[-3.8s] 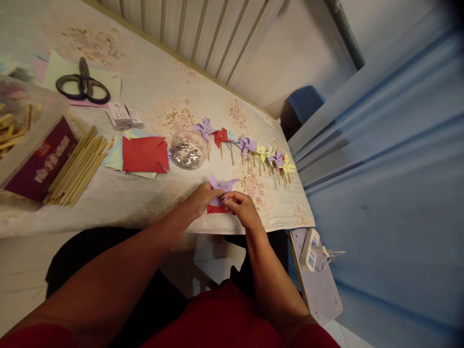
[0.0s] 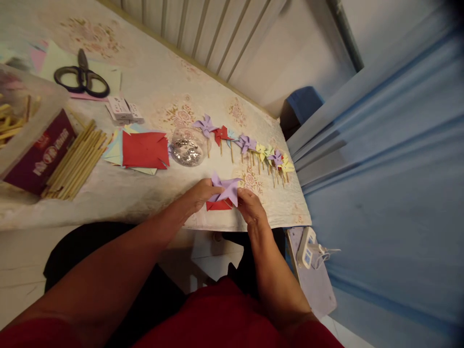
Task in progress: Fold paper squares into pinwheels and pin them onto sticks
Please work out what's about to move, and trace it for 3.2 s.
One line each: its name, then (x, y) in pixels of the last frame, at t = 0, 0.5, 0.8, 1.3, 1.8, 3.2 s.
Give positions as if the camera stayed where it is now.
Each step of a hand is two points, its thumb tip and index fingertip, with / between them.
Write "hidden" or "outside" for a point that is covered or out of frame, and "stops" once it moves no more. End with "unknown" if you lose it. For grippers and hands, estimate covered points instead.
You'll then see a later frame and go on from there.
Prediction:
right hand: (237, 188)/(236, 193) (225, 194)/(225, 189) (228, 192)/(227, 185) (228, 186)/(229, 183) (224, 186)/(224, 182) (229, 193)/(232, 199)

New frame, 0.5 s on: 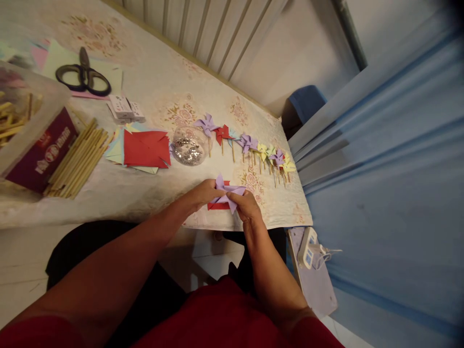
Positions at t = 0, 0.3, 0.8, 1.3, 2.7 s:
right hand: (226, 194)/(226, 189) (228, 191)/(227, 184) (229, 185)/(230, 183) (225, 186)/(225, 182) (230, 192)/(232, 198)

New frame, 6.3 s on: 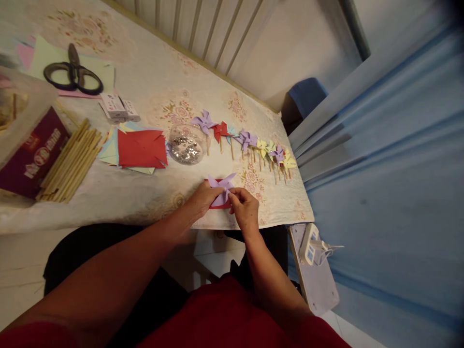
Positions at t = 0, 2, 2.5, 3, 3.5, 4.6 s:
right hand: (230, 193)/(228, 193) (230, 193)/(230, 198) (239, 187)/(239, 189) (229, 194)/(229, 194) (225, 192)/(226, 192) (185, 149)/(184, 152)

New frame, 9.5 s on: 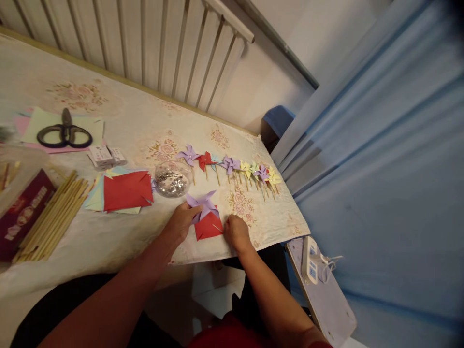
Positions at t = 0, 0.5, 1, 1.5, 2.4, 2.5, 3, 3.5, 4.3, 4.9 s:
right hand: (229, 222)/(227, 224) (229, 223)/(227, 224) (230, 223)/(227, 225) (230, 224)/(227, 226) (214, 207)/(211, 209) (211, 208)/(209, 209) (210, 208)/(207, 210) (209, 208)/(207, 212) stops

